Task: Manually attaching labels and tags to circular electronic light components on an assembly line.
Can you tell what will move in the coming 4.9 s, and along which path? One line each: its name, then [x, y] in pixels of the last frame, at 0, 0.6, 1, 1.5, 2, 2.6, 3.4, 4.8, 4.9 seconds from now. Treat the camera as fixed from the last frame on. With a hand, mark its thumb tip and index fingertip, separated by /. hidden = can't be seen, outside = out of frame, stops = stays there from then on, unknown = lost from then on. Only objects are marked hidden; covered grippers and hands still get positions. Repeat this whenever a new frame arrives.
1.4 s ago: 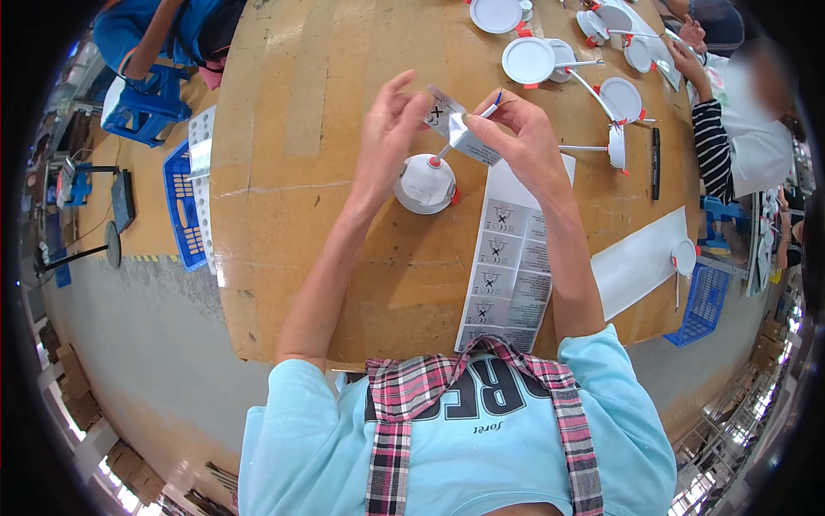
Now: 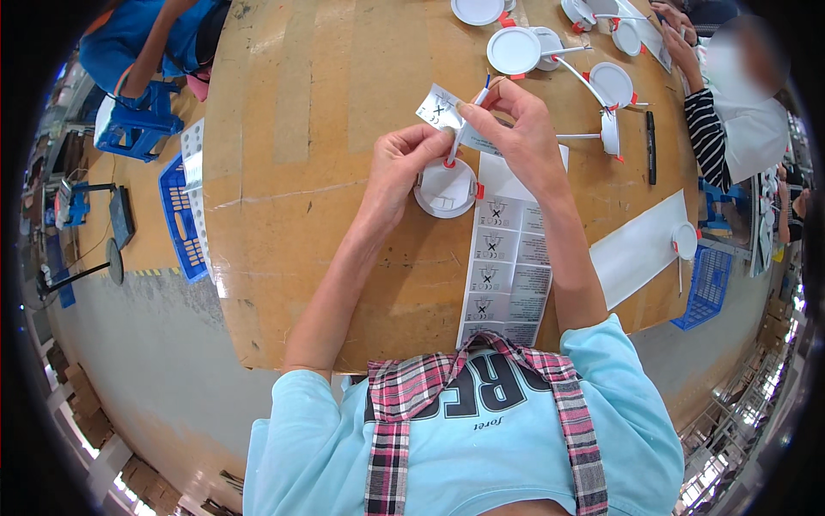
silver printed warning label: [458, 121] [454, 123] [447, 123] [438, 152] [443, 144] [448, 119] [448, 112] [436, 111] [436, 112]
round white downlight with red clips and cable: [445, 187] [442, 188] [443, 186] [443, 192] [445, 188] [444, 177] [447, 174] [437, 168] [437, 168]
left hand: [449, 133]/[454, 142] [451, 125]/[453, 132] [433, 117]/[442, 121] [471, 77]/[501, 108] [463, 89]/[485, 108] [439, 102]/[442, 103] [436, 99]/[441, 91] [420, 94]/[424, 87] [419, 94]/[424, 88]
right hand: [463, 110]/[476, 116] [461, 116]/[474, 120] [463, 117]/[466, 121] [465, 150]/[467, 142] [473, 151]/[482, 138] [472, 129]/[485, 120] [472, 117]/[481, 111] [462, 117]/[471, 110] [463, 118]/[470, 109]

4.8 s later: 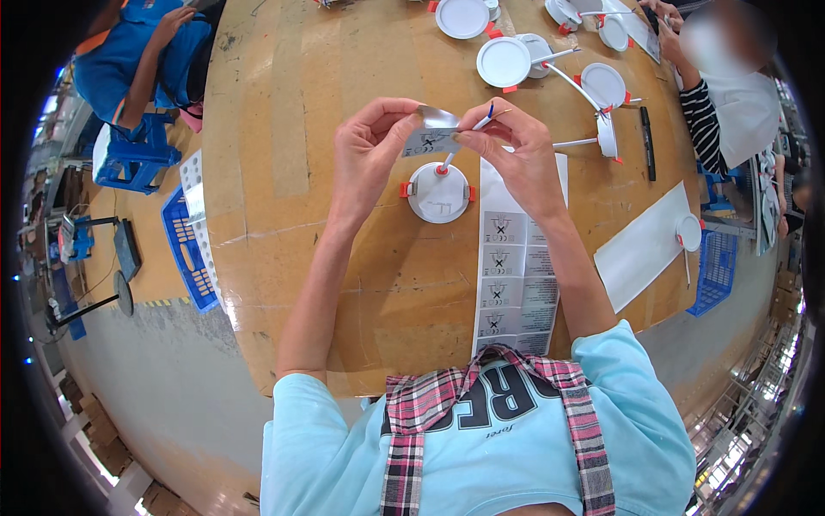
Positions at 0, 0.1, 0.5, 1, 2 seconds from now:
right hand: [458, 138]/[467, 130] [460, 139]/[465, 129] [458, 135]/[463, 115] [455, 135]/[459, 113] [454, 127]/[457, 118]

